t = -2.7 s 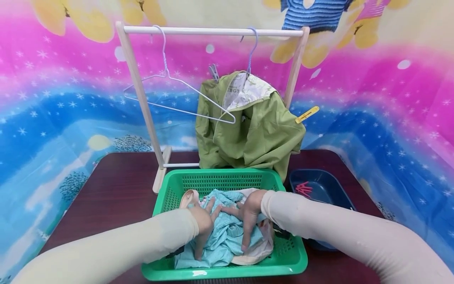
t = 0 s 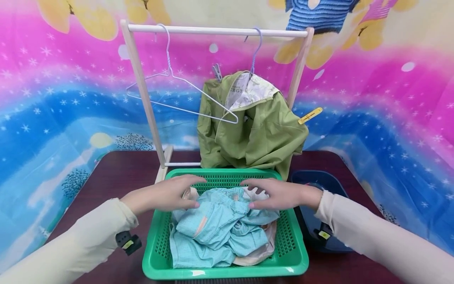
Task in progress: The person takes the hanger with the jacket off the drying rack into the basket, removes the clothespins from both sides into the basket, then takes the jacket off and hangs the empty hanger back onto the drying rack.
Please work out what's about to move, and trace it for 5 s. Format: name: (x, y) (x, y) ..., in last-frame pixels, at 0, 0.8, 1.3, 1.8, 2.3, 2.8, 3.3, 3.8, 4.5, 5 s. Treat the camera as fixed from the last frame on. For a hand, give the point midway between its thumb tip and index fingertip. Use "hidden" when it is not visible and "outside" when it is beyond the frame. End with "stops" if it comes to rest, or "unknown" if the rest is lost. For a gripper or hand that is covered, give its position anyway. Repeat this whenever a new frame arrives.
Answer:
left hand: (205, 193) (185, 182) (175, 175) (164, 169) (155, 152) (152, 130) (148, 104) (152, 104) stops
right hand: (246, 195) (267, 188) (277, 181) (288, 173) (299, 163) (309, 149) (308, 127) (301, 124) (295, 133) (288, 135)

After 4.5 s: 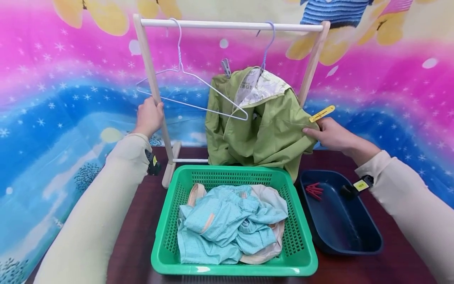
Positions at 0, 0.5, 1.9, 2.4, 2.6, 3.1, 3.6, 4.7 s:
olive green jacket: (260, 123) (260, 122) (261, 122) (263, 117) (264, 115) (265, 117) (261, 123) (257, 140)
purple wire hanger: (263, 66) (263, 66) (262, 65) (266, 59) (268, 56) (270, 60) (267, 73) (265, 105)
yellow clothespin: (322, 114) (322, 114) (323, 112) (330, 107) (333, 107) (336, 113) (331, 124) (329, 146)
gray clothespin: (226, 67) (226, 67) (226, 67) (227, 58) (228, 55) (228, 56) (226, 67) (225, 102)
right hand: (306, 131) (298, 133) (303, 132) (306, 125) (307, 124) (309, 126) (306, 136) (313, 159)

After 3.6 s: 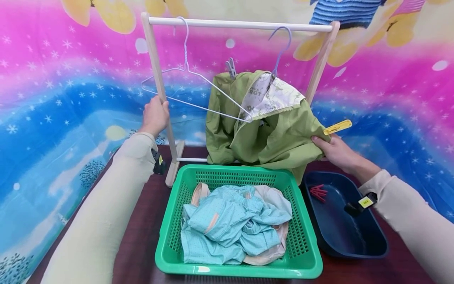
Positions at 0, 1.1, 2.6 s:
olive green jacket: (266, 125) (261, 142) (256, 150)
purple wire hanger: (274, 73) (270, 106) (246, 137)
yellow clothespin: (338, 127) (336, 150) (331, 156)
gray clothespin: (231, 67) (229, 103) (200, 136)
right hand: (312, 139) (319, 162) (309, 160)

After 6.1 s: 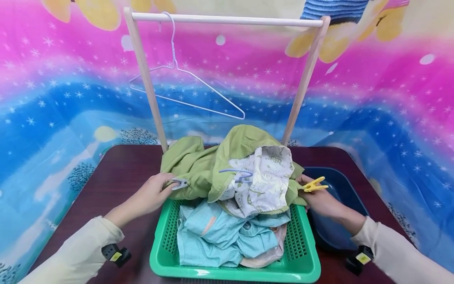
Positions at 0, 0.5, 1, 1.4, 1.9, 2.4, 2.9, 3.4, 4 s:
olive green jacket: (236, 170) (233, 163) stops
purple wire hanger: (243, 176) (240, 156) (235, 142) stops
yellow clothespin: (315, 185) (305, 167) (302, 161) (302, 162) (302, 162) (302, 162) (302, 163) (303, 164) (317, 163)
gray clothespin: (179, 184) (180, 170) (181, 159) (182, 157) stops
left hand: (181, 185) (181, 179) (182, 170) (180, 167) (181, 164) (181, 165) stops
right hand: (297, 190) (291, 176) (290, 171) (291, 171) (290, 171) (304, 156) (308, 156) (311, 158) (328, 163)

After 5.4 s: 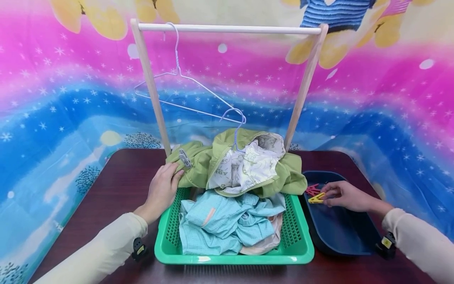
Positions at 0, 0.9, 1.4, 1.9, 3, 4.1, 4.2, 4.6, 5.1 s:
yellow clothespin: (317, 198) (318, 206) stops
right hand: (326, 198) (326, 208) (326, 209) (327, 205) (302, 180) (258, 182) (253, 183) (237, 185) (215, 185)

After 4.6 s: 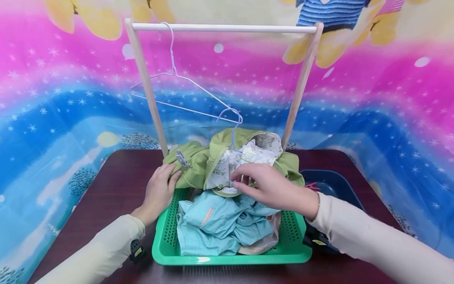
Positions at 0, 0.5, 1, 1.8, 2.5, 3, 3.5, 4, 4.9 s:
gray clothespin: (182, 159) (182, 159) (182, 159) (181, 157) (181, 155) (178, 159) (185, 164) (198, 169) (225, 171)
right hand: (234, 185) (213, 185) (193, 172) (179, 156) (179, 154) (176, 154) (183, 167) (198, 173) (226, 174)

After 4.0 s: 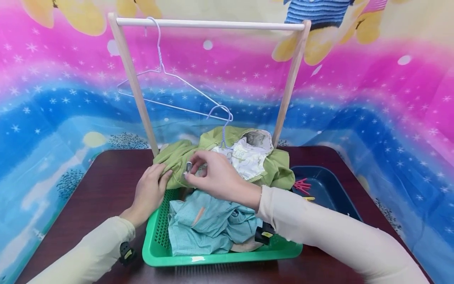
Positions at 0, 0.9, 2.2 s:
olive green jacket: (231, 158) (219, 154) (224, 163)
gray clothespin: (189, 167) (216, 169) (252, 184)
right hand: (188, 171) (216, 172) (261, 177)

